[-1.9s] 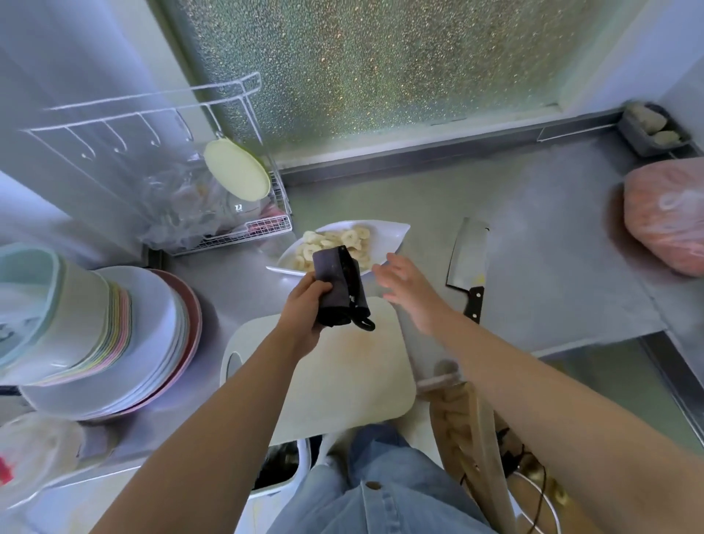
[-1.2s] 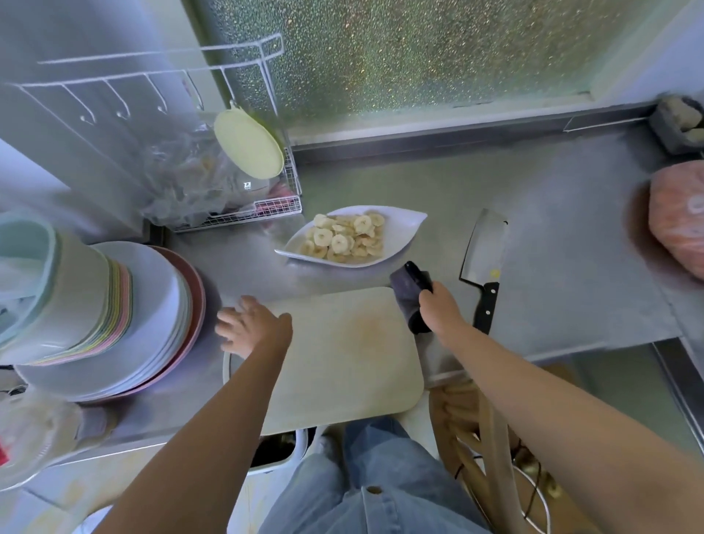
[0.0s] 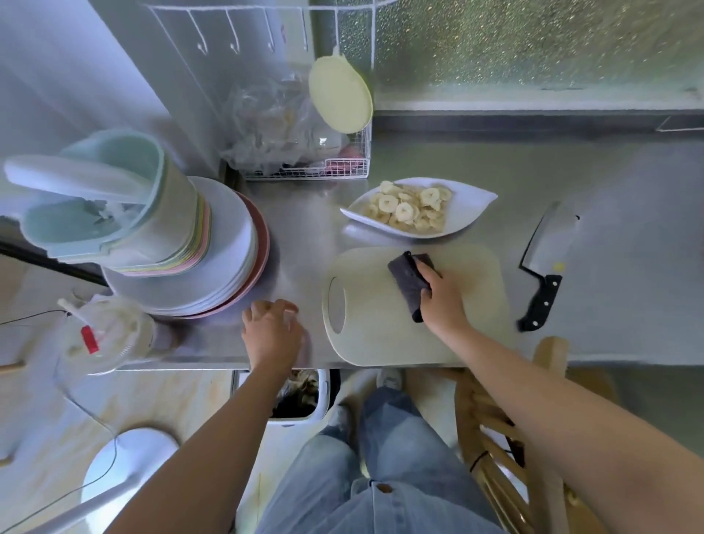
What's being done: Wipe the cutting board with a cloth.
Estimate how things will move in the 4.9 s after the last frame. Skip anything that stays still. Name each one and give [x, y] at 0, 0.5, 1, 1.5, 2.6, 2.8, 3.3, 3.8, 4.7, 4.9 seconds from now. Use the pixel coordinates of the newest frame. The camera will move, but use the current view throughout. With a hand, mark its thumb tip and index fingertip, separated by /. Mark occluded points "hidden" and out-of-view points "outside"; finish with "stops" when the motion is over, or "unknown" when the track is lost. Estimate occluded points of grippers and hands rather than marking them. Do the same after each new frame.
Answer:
dark gray cloth: [410, 282] [306, 313] [274, 367] [278, 353] [231, 417] [246, 393] [244, 401] [288, 348] [354, 156] [363, 42]
left hand: [290, 319]/[294, 310] [225, 389]/[222, 365] [208, 393]/[215, 373] [260, 351]/[267, 354] [203, 417]/[206, 419] [171, 433]/[185, 436] [217, 388]/[220, 391] [269, 358]/[275, 358] [317, 160]/[312, 149] [318, 44]/[309, 25]
right hand: [428, 285]/[421, 251] [318, 317]/[306, 298] [289, 361]/[271, 349] [294, 368]/[265, 359] [219, 408]/[219, 399] [251, 387]/[247, 377] [240, 367]/[258, 348] [298, 335]/[298, 329] [381, 171]/[390, 134] [398, 73]/[409, 21]

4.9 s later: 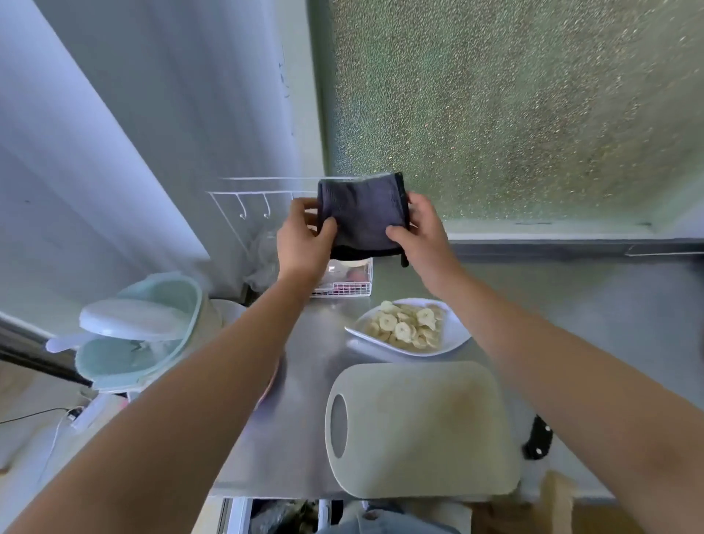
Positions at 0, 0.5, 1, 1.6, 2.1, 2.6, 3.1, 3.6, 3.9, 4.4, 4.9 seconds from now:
dark gray cloth: [363, 216] [362, 188] stops
cleaver with black handle: [539, 432] [539, 432] [539, 432] [539, 432] [539, 432] [539, 432] [544, 345] [495, 289] [478, 278] [432, 275] [414, 269]
white leaf-shaped dish of banana slices: [412, 327] [412, 327] [412, 327] [418, 323] [419, 325] [425, 333] stops
left hand: [330, 220]/[323, 208] [337, 191]/[332, 172] [385, 257]/[385, 249] [370, 328]/[350, 316] [372, 330]/[358, 316] [382, 328]/[371, 313] [379, 313]/[375, 307] [399, 291]/[408, 291] [398, 292]/[403, 295] [385, 293]/[383, 294] [362, 295]/[361, 298]
right hand: [390, 235]/[397, 203] [386, 184]/[383, 161] [434, 241]/[426, 234] [469, 339]/[470, 350] [469, 333]/[462, 337] [526, 384]/[553, 369] [527, 372]/[555, 352] [496, 313]/[508, 285] [484, 306]/[483, 276] [452, 289]/[428, 267] [432, 277]/[417, 253]

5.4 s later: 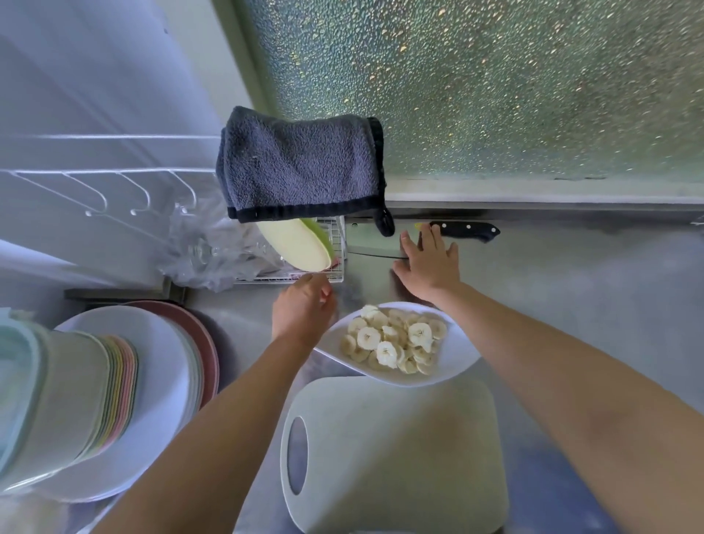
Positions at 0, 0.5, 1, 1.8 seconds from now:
left hand: [327, 294]/[327, 297] [299, 333]/[301, 336] [215, 533]/outside outside
right hand: [397, 260]/[405, 232] [363, 293]/[354, 290] [287, 457]/[277, 453] [283, 499]/[266, 491]

